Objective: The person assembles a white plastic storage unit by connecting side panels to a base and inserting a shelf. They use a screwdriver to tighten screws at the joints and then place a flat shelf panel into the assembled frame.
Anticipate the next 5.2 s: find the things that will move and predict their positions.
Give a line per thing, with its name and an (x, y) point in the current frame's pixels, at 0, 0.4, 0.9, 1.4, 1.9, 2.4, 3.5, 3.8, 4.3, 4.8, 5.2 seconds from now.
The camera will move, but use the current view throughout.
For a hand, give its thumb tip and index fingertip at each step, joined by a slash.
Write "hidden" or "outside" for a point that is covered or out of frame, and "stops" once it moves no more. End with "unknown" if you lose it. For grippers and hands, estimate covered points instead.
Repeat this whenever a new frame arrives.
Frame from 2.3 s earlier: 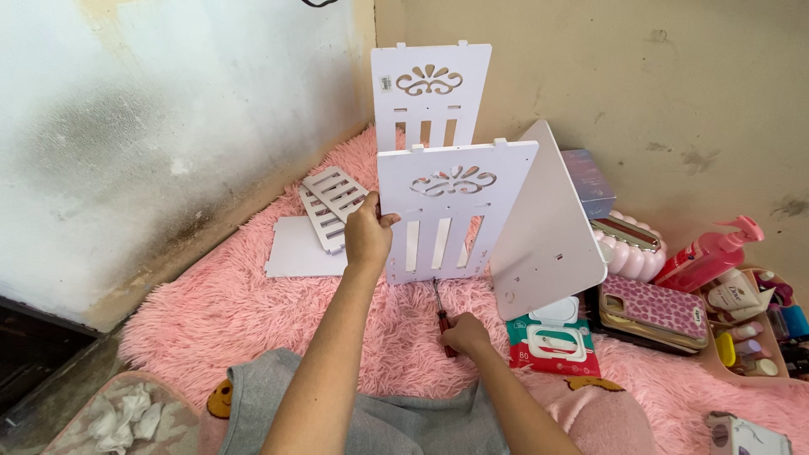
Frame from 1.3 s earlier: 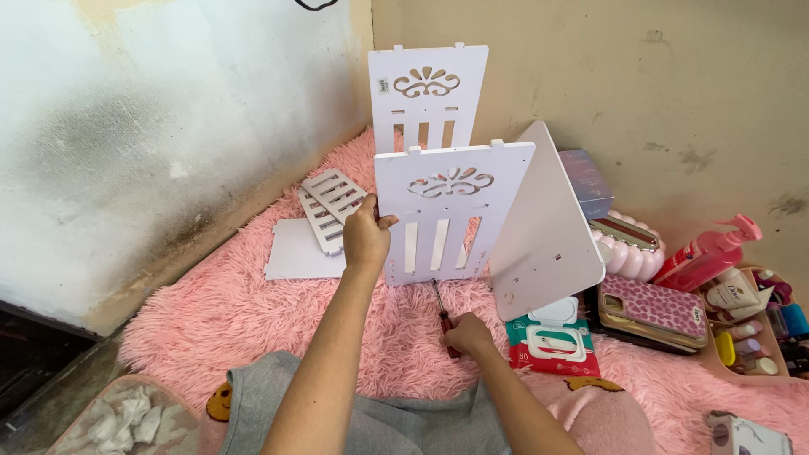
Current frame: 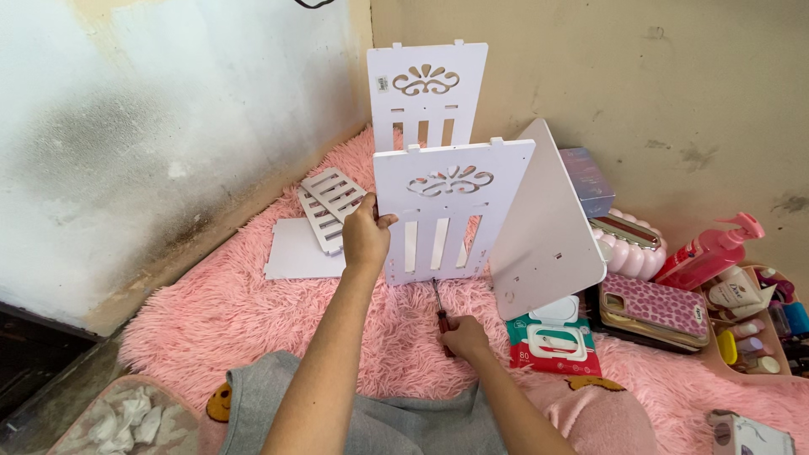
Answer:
right hand: (441, 339)/(447, 332) (443, 325)/(446, 330) (444, 325)/(443, 331) (439, 318)/(440, 330) (437, 321)/(442, 325) (439, 318)/(441, 325) (441, 315)/(442, 329) (438, 316)/(441, 329) (439, 314)/(448, 322) stops

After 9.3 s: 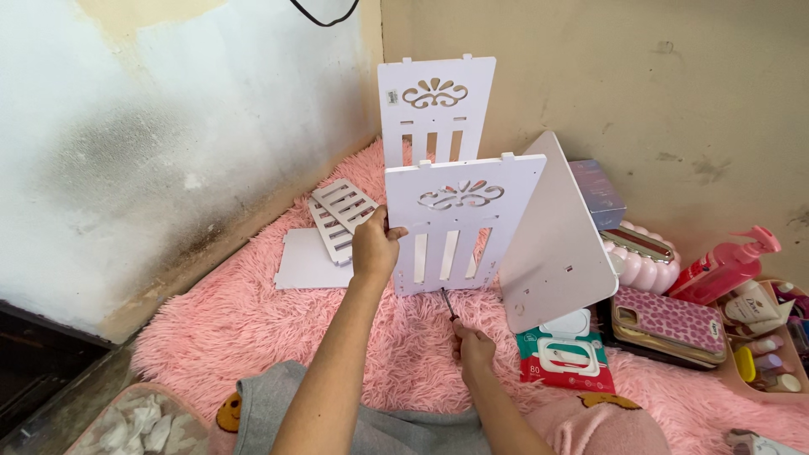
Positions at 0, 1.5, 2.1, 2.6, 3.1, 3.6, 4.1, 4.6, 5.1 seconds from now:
red-handled screwdriver: (455, 321) (454, 324) (454, 327) (451, 327) (440, 354) stops
left hand: (402, 229)/(394, 218) (403, 230)/(395, 217) (402, 231)/(395, 217) (403, 231)/(395, 218) (402, 229)/(394, 218) (408, 225)/(397, 221) (369, 184)/(377, 193) (392, 138)/(374, 126) (390, 118)/(380, 98)
right hand: (456, 321)/(456, 330) (457, 324)/(453, 333) (461, 320)/(451, 329) (461, 326)/(441, 332) (465, 320)/(469, 332) (487, 245)/(516, 243) (501, 232)/(519, 232) (512, 230)/(514, 234) (512, 233)/(514, 234)

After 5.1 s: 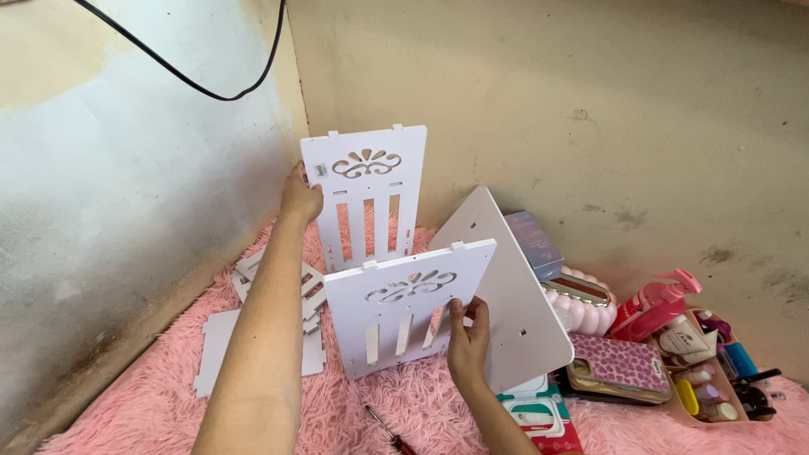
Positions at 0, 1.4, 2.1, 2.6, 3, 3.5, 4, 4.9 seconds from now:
white plastic storage unit frame: (394, 268) (362, 316) (365, 317) (370, 320) (383, 314) (383, 299) (385, 299) (390, 292)
left hand: (318, 185)/(306, 164) (254, 263)/(249, 261) (284, 277)/(273, 263) (295, 274)/(289, 270) (300, 290)/(290, 277) (346, 321)/(318, 310) (372, 330)/(322, 297) (289, 241)/(300, 230)
right hand: (456, 303)/(459, 301) (462, 246)/(446, 245) (440, 317)/(451, 283) (431, 344)/(451, 307) (458, 308)/(460, 293) (459, 279)/(453, 268) (464, 275)/(463, 266) (463, 281)/(478, 287)

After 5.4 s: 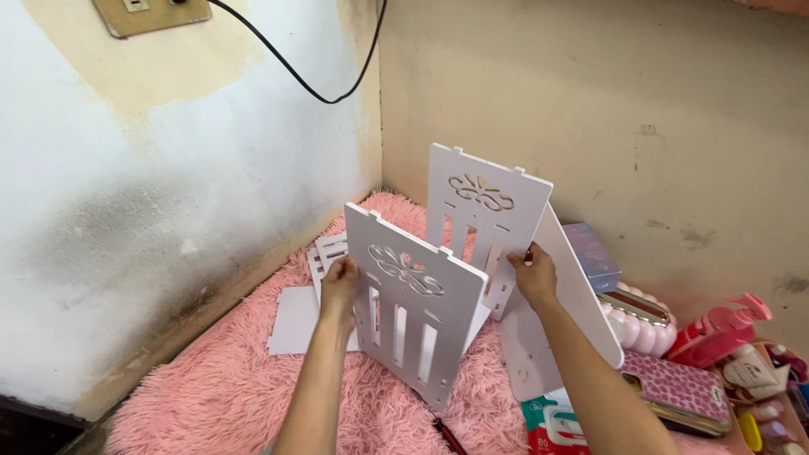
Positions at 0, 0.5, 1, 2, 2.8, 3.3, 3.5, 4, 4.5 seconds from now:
left hand: (352, 258)/(359, 258) (357, 274)/(360, 271) (364, 283)/(366, 281) (378, 301)/(370, 293) (378, 298)/(368, 296) (377, 299)/(368, 298) (376, 298)/(367, 297) (373, 297)/(368, 289) (373, 295)/(367, 282)
right hand: (510, 256)/(517, 252) (481, 218)/(485, 213) (482, 245)/(498, 216) (514, 376)/(516, 362) (506, 375)/(504, 365) (504, 371)/(504, 366) stops

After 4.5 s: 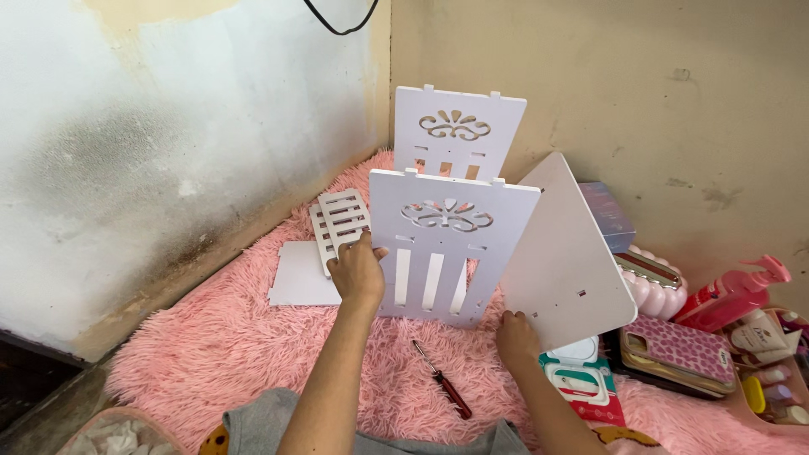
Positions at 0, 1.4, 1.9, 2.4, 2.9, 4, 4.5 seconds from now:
left hand: (374, 246)/(368, 234) (377, 247)/(372, 239) (379, 248)/(373, 239) (379, 248)/(372, 241) (387, 256)/(375, 251) (400, 315)/(395, 301) (401, 297)/(390, 286)
right hand: (503, 325)/(506, 321) (426, 332)/(430, 327) (426, 326)/(430, 326) (425, 321)/(431, 323) (449, 333)/(477, 324) (473, 322)/(472, 301) (478, 332)/(500, 313)

